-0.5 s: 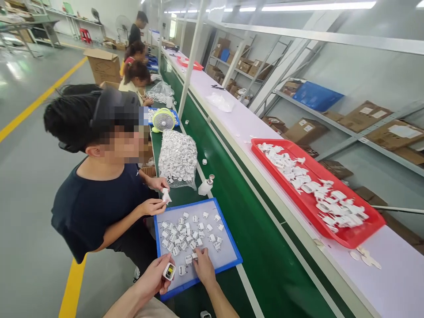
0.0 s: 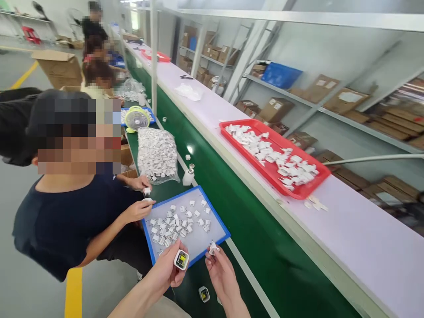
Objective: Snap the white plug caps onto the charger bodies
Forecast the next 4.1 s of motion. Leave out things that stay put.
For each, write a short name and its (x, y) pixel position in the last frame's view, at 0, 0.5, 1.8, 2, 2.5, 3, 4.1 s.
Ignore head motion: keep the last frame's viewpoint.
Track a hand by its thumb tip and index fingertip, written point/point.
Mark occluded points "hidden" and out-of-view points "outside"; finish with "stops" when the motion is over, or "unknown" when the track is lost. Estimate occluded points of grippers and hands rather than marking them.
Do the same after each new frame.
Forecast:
white charger body: (181, 260) outside outside outside outside outside outside
white plug cap: (213, 249) outside outside outside outside hidden hidden
left hand: (184, 236)/(186, 254) outside outside outside outside outside outside
right hand: (215, 248)/(211, 246) outside outside outside outside unknown

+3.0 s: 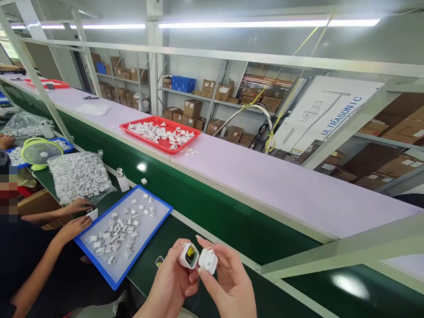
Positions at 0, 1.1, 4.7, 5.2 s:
white charger body: (189, 256) (192, 258) hidden (194, 282)
white plug cap: (208, 261) (208, 260) hidden (200, 285)
left hand: (186, 240)/(190, 249) (193, 245)/(198, 252) (182, 304)/(180, 299) (197, 256)/(202, 274)
right hand: (201, 264)/(205, 249) (207, 257)/(206, 255) unknown

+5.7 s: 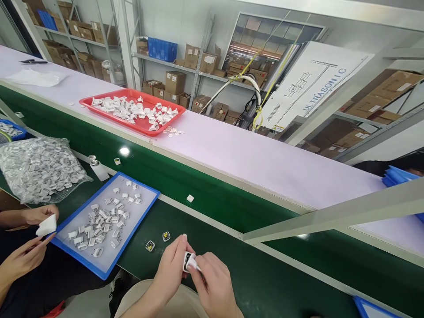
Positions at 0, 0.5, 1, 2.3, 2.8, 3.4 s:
white charger body: (187, 261) (190, 260) (188, 262) (193, 261) (200, 275) (201, 285)
white plug cap: (193, 263) (203, 265) (194, 263) (198, 264) (206, 274) (212, 283)
left hand: (189, 233)/(192, 257) (188, 231)/(194, 254) (185, 233)/(193, 253) (189, 235)/(196, 255) (208, 252)/(203, 271) (211, 294)/(210, 287)
right hand: (189, 267)/(186, 265) (197, 261)/(198, 259) (196, 267)/(192, 258) (193, 264)/(186, 258) (205, 276)/(199, 279) (208, 283)/(206, 288)

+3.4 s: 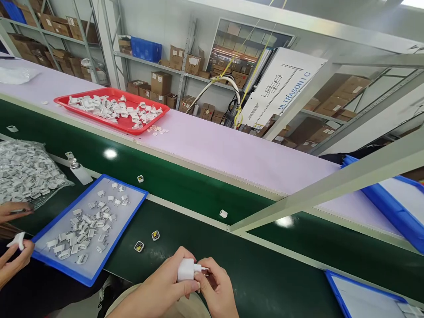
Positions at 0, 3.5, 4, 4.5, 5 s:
white charger body: hidden (91, 158) (91, 158) (90, 167) (49, 227)
right hand: (193, 268)/(192, 274) (146, 213)/(146, 211) (117, 167)/(121, 165) (98, 171)/(102, 173) (108, 201)/(110, 197)

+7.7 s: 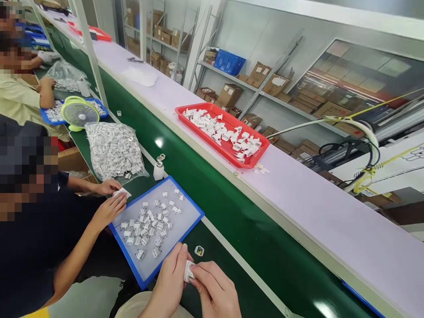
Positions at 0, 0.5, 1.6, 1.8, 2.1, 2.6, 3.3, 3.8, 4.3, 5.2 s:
white charger body: (202, 272) (202, 272) (202, 272) (202, 272) (202, 272) (202, 272) (202, 272) (202, 272) (202, 272) (168, 257)
white charger body: (187, 271) (168, 263) (179, 302) (186, 317) outside outside outside outside hidden hidden
white plug cap: (191, 272) (171, 264) (184, 304) outside outside outside outside outside hidden hidden
left hand: (188, 243)/(189, 264) (168, 234)/(171, 256) (182, 268)/(181, 292) (191, 280)/(190, 303) (207, 294)/(206, 314) outside outside outside outside (155, 234)/(162, 248)
right hand: (199, 277)/(189, 272) (177, 270)/(165, 260) (192, 310)/(179, 304) outside outside outside outside outside unknown

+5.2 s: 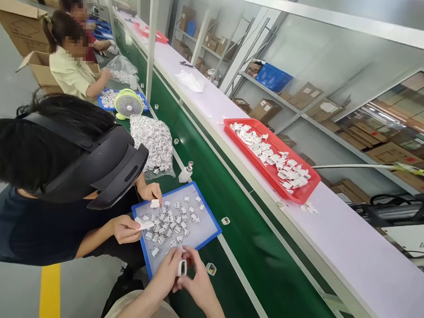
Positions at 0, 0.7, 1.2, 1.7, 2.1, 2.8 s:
white charger body: (182, 268) (170, 267) (204, 306) outside outside outside
white plug cap: hidden (194, 229) outside outside outside outside
left hand: (183, 244)/(184, 260) (169, 245)/(171, 263) (233, 293)/(223, 313) outside outside outside
right hand: (181, 261)/(183, 246) (188, 227)/(188, 226) outside outside outside outside

